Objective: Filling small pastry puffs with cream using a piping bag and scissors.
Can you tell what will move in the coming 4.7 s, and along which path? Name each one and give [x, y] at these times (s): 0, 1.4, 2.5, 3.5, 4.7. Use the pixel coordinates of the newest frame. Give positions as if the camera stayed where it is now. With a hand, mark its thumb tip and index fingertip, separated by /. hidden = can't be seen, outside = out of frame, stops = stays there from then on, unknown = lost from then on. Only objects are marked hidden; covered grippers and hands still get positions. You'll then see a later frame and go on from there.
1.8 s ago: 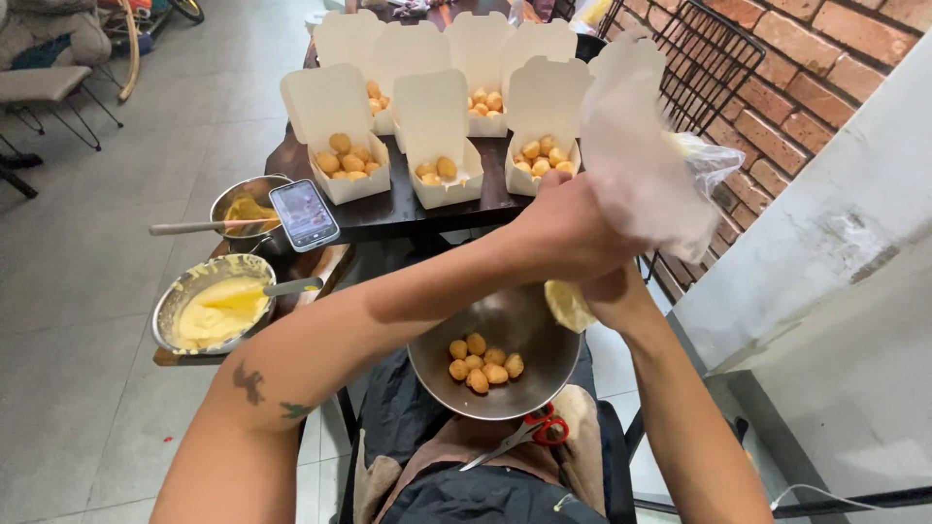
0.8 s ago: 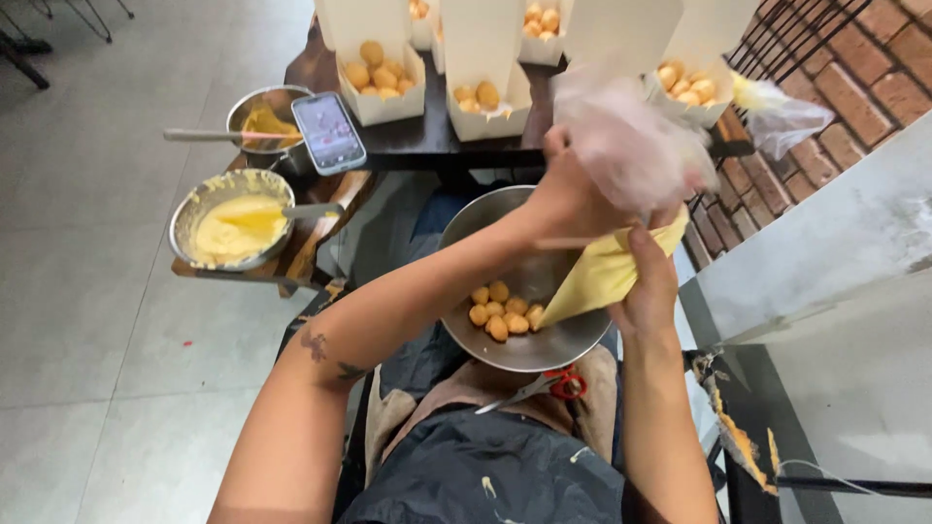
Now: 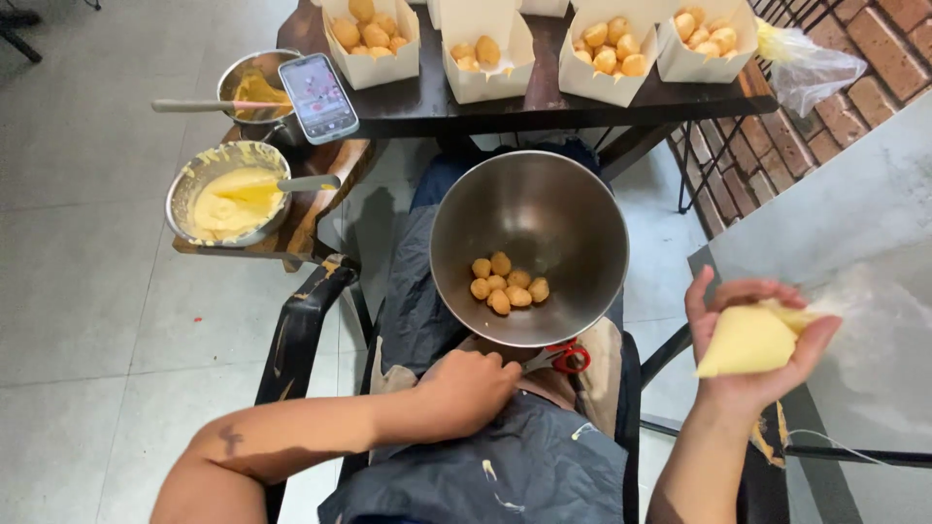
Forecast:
cream-filled piping bag: [754, 338] [722, 374] [725, 344] [733, 344] [698, 340]
red-handled scissors: [545, 361] [638, 295] [681, 289] [694, 278] [660, 273]
left hand: [504, 408]/[498, 392] [578, 337]/[582, 323] [499, 268]/[510, 263] [536, 285]/[550, 265] [530, 280]/[545, 300]
right hand: [836, 326]/[788, 327] [800, 345]/[744, 344] [799, 315]/[754, 308] [846, 330]/[781, 312] [803, 308]/[753, 297]

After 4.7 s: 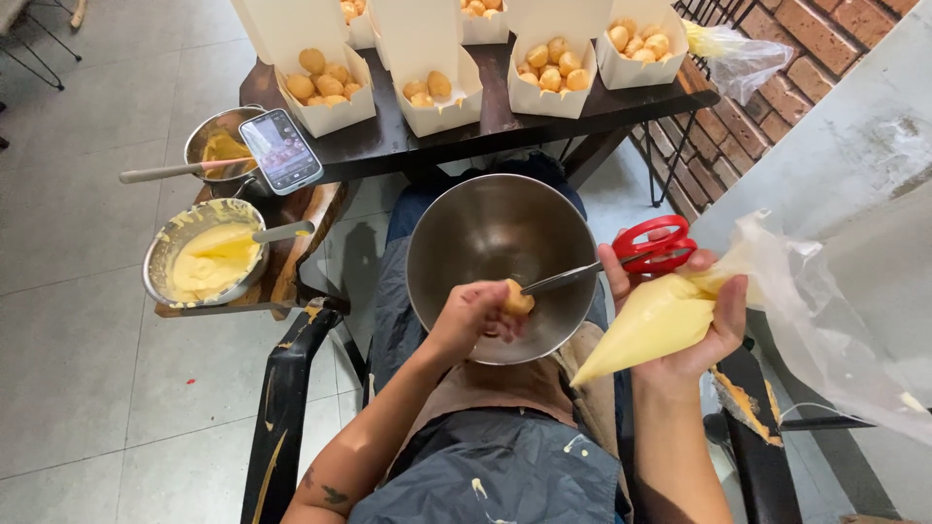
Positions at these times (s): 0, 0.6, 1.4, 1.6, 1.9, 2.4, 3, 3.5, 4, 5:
cream-filled piping bag: [663, 320] [660, 314] [648, 346] [647, 340] [652, 325] [597, 372] [685, 369] [659, 315] [634, 328] [637, 332]
red-handled scissors: [612, 261] [607, 265] [610, 280] [604, 280] [599, 272] [552, 318] [528, 389] stops
small golden pastry puff: [514, 298] [513, 305] [516, 307] [514, 307] [511, 309] [511, 308] [509, 397] [526, 331] [539, 342] [542, 346]
left hand: [502, 286]/[521, 303] [501, 297]/[531, 292] [502, 302]/[514, 293] [503, 306]/[518, 289] [499, 315]/[513, 291] [494, 301]/[515, 292] [513, 391]/[514, 388] [508, 328]/[524, 315] [524, 336]/[536, 325] [528, 343]/[542, 330]
right hand: [753, 275]/[704, 271] [738, 261]/[694, 260] [730, 330]/[685, 310] [731, 320]/[681, 306] [733, 278]/[686, 286] [652, 317]/[623, 321] [735, 324]/[716, 334] [735, 287]/[698, 288] [676, 324]/[649, 306] [730, 293]/[671, 317]

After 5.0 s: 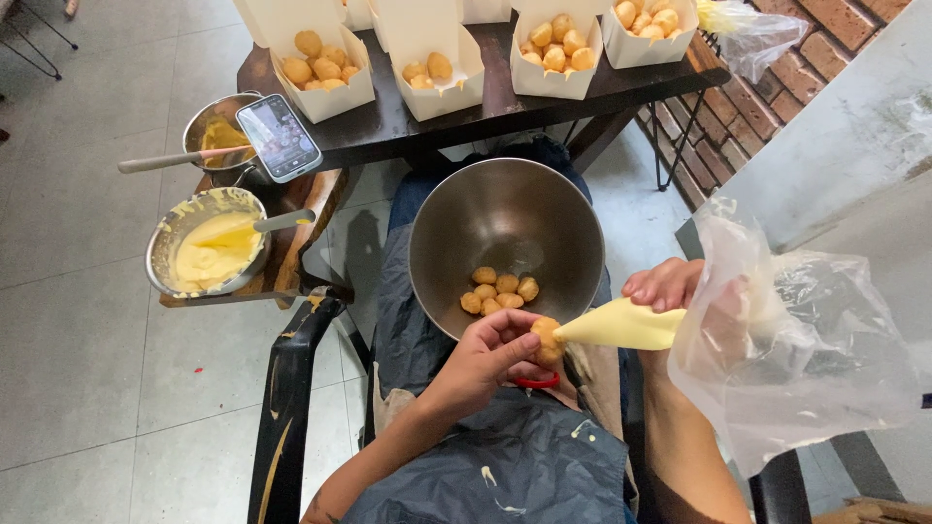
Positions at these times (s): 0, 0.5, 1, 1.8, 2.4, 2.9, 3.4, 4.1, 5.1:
cream-filled piping bag: [644, 325] [681, 314] [733, 291] [706, 270] [759, 324] [699, 338] [679, 319] [717, 308] [701, 323]
red-handled scissors: [530, 381] [530, 381] [530, 381] [530, 381] [530, 381] [519, 372] [635, 287] [673, 271] [654, 280]
small golden pastry puff: [546, 341] [548, 339] [424, 196] hidden hidden [451, 69] stops
small golden pastry puff: hidden hidden hidden hidden hidden hidden hidden [527, 289] [542, 316]
left hand: [531, 336]/[545, 323] [526, 340]/[549, 318] [427, 211]/[419, 185] [475, 68]/[470, 27] [452, 396]/[446, 384] [455, 398]/[460, 390] [564, 282]/[566, 281] [519, 305]/[514, 299] [552, 339]/[556, 297]
right hand: [741, 284]/[679, 308] [807, 291]/[735, 305] [823, 250]/[774, 273] [765, 229]/[729, 249] [824, 271]/[785, 304] [745, 269]/[716, 296] [730, 250]/[694, 277] [786, 248]/[738, 274] [805, 272]/[731, 295]

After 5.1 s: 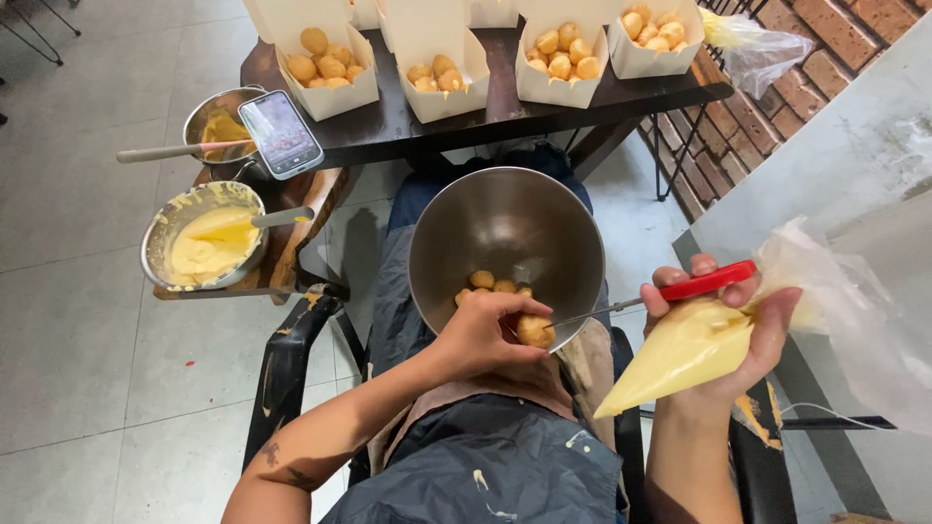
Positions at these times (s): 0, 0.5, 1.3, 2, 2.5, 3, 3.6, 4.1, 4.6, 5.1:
cream-filled piping bag: [693, 346] [679, 348] [688, 346] [673, 337] [711, 379] [726, 411] [637, 422] [674, 389] [702, 403] [630, 398]
red-handled scissors: [648, 298] [642, 300] [648, 296] [643, 287] [665, 336] [684, 337] [614, 355] [626, 321] [635, 363] [583, 375]
small golden pastry puff: [534, 330] [538, 333] [541, 335] [533, 313] [520, 328] [523, 343] [525, 344] [518, 336] [511, 441] [512, 362]
left hand: [543, 354]/[549, 312] [548, 360]/[551, 315] [533, 301]/[563, 326] [550, 333]/[532, 299] [539, 356]/[519, 315] [546, 373]/[516, 324] [549, 371]/[521, 325] [519, 350]/[519, 323] [537, 484]/[502, 427] outside/[527, 499]
right hand: [800, 300]/[724, 320] [777, 289]/[715, 273] [779, 283]/[702, 289] [776, 277]/[704, 297] [768, 319]/[727, 331] [858, 370]/[750, 352] [762, 400]/[694, 351] [785, 315]/[699, 300] [760, 339]/[720, 344] [660, 361]/[639, 370]

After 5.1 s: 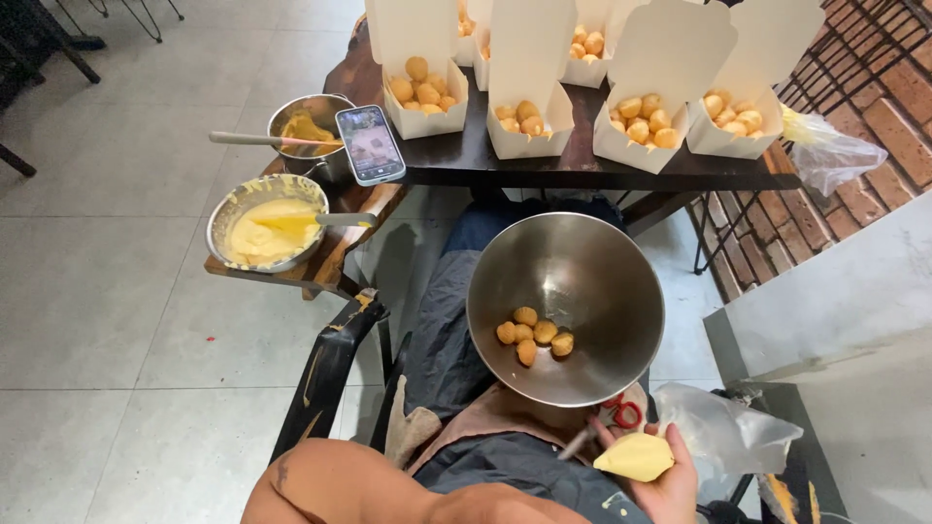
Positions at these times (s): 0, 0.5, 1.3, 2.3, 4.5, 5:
cream-filled piping bag: [641, 457] [693, 428] [675, 372] [673, 368] hidden hidden
small golden pastry puff: [560, 392] [556, 348] [569, 380] [570, 381] [270, 281] [268, 276]
left hand: outside/[588, 519] [553, 378]/[559, 326] [560, 382]/[583, 359] [562, 382]/[585, 362] [275, 290]/[258, 272] [280, 282]/[250, 275]
right hand: [676, 424]/[654, 429] [748, 396]/[729, 407] [756, 352]/[726, 358] [745, 345]/[706, 363] unknown

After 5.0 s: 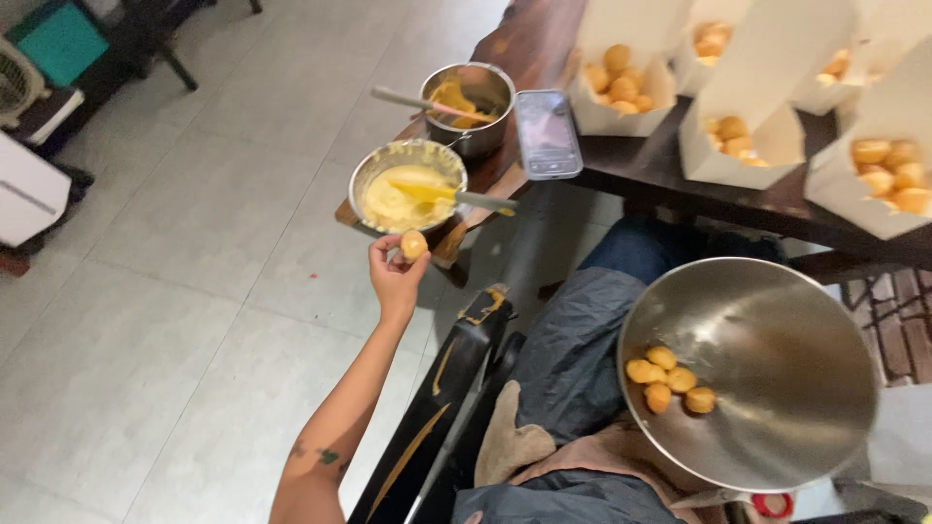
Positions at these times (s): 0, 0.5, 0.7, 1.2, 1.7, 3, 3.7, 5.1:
red-handled scissors: [757, 507] [757, 507] [757, 507] [779, 486] [782, 515] outside outside outside
small golden pastry puff: [414, 245] [757, 149] [786, 156] [770, 158] stops
small golden pastry puff: hidden hidden hidden hidden hidden hidden [805, 402] [786, 412]
left hand: [424, 254]/[397, 240] [754, 169]/[741, 123] [788, 177]/[788, 120] outside/[778, 518] outside/[762, 520] [662, 378]/[682, 379] [785, 395]/[823, 370] [778, 412]/[800, 382]

